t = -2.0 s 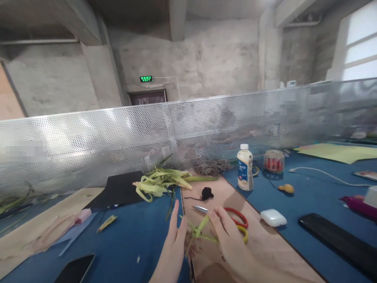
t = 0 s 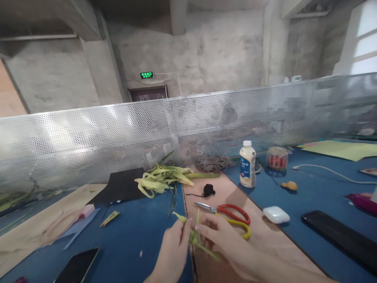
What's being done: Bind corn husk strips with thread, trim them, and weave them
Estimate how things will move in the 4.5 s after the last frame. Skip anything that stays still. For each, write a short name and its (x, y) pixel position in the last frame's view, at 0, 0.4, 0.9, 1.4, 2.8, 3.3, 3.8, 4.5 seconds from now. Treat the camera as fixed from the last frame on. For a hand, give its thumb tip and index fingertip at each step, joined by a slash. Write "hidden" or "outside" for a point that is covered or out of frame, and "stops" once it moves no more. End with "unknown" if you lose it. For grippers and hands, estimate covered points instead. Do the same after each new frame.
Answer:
knotted green corn husk strips: (194, 235) (196, 236) (194, 233) (196, 233) (208, 225) (207, 222) (200, 234) (193, 226)
left hand: (190, 221)/(192, 234) (201, 228)/(198, 238) (192, 219)/(194, 230) (192, 222)/(194, 237) (196, 225)/(189, 208) (195, 223)/(197, 217) (195, 228)/(201, 233) (183, 217)/(186, 226)
right hand: (196, 226)/(201, 233) (200, 224)/(206, 231) (196, 228)/(197, 229) (194, 229)/(193, 236) (198, 223)/(199, 229) (198, 224)/(197, 227) (196, 234)/(198, 236) (199, 225)/(190, 220)

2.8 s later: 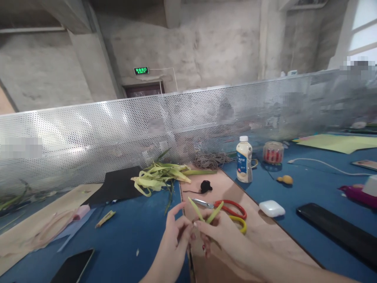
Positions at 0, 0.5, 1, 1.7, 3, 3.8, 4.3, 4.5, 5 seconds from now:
knotted green corn husk strips: (204, 222) (202, 219) (196, 232) (188, 224) (189, 224) (193, 235) (197, 240) (209, 258) (207, 256)
left hand: (191, 223)/(185, 206) (191, 221)/(193, 214) (191, 226)/(197, 231) (178, 215)/(182, 223) (197, 224)/(197, 230) (204, 233)/(200, 239) (204, 243)/(204, 249) (214, 265)/(220, 272) (210, 245)/(213, 268)
right hand: (194, 221)/(195, 226) (194, 222)/(193, 225) (192, 232)/(194, 233) (194, 223)/(185, 218) (198, 224)/(197, 193) (197, 226)/(200, 229) (205, 203)/(203, 215) (205, 228)/(199, 227) (200, 237)/(202, 242)

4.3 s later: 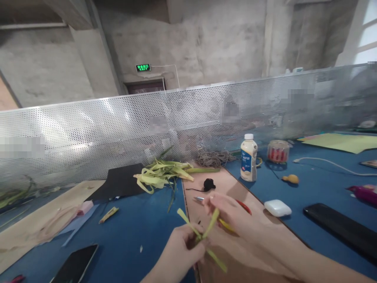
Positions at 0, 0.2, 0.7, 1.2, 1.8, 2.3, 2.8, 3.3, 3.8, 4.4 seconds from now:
knotted green corn husk strips: (202, 238) (215, 256) (214, 255) (215, 257) (210, 234) (202, 225) (201, 222) (201, 223) (203, 223) (200, 219)
left hand: (210, 241)/(209, 247) (220, 263)/(226, 271) (216, 243)/(219, 267) (217, 245)/(222, 272) (203, 225)/(201, 222) (195, 218)/(191, 203) (194, 221)/(190, 202) (194, 218)/(189, 203) (193, 217)/(185, 205) (199, 223)/(198, 232)
right hand: (210, 201)/(208, 213) (212, 226)/(205, 225) (207, 236)/(209, 241) (205, 232)/(210, 237) (211, 209)/(204, 209) unknown

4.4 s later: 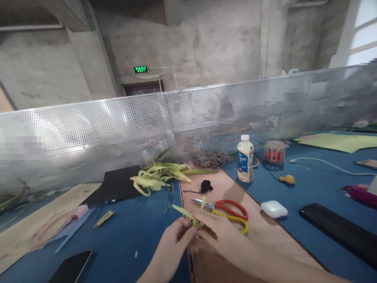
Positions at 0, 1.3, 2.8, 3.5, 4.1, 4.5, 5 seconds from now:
knotted green corn husk strips: (196, 222) (194, 223) (192, 230) (191, 225) stops
left hand: (195, 226)/(194, 235) (191, 224)/(191, 234) (191, 223)/(193, 237) (187, 219)/(186, 234) (196, 225)/(196, 225) (196, 222)/(195, 233) (192, 223)/(193, 225)
right hand: (199, 229)/(187, 219) (201, 229)/(194, 212) (204, 238)/(187, 211) (201, 232)/(193, 221) (202, 236)/(189, 211) (202, 237)/(187, 212) (203, 233)/(187, 215)

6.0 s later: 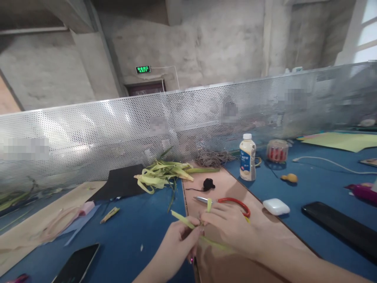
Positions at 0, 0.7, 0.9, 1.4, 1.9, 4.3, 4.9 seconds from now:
left hand: (202, 226)/(202, 236) (198, 233)/(204, 228) (197, 238)/(205, 227) (200, 246)/(211, 236) (202, 245)/(210, 228) (182, 211)/(184, 205) (184, 216)/(191, 212)
right hand: (204, 227)/(204, 225) (206, 237)/(200, 223) (204, 250)/(195, 237) (212, 252)/(199, 253) unknown

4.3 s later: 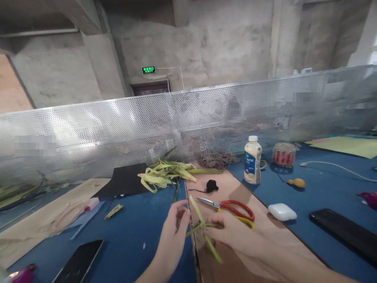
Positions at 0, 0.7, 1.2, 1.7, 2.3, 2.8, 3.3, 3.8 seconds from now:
left hand: (186, 211)/(188, 205) (188, 217)/(195, 213) (196, 218)/(199, 232) (203, 242)/(206, 240) (198, 235)/(197, 232) (198, 223)/(201, 231) (200, 232)/(199, 234) (200, 234)/(198, 233)

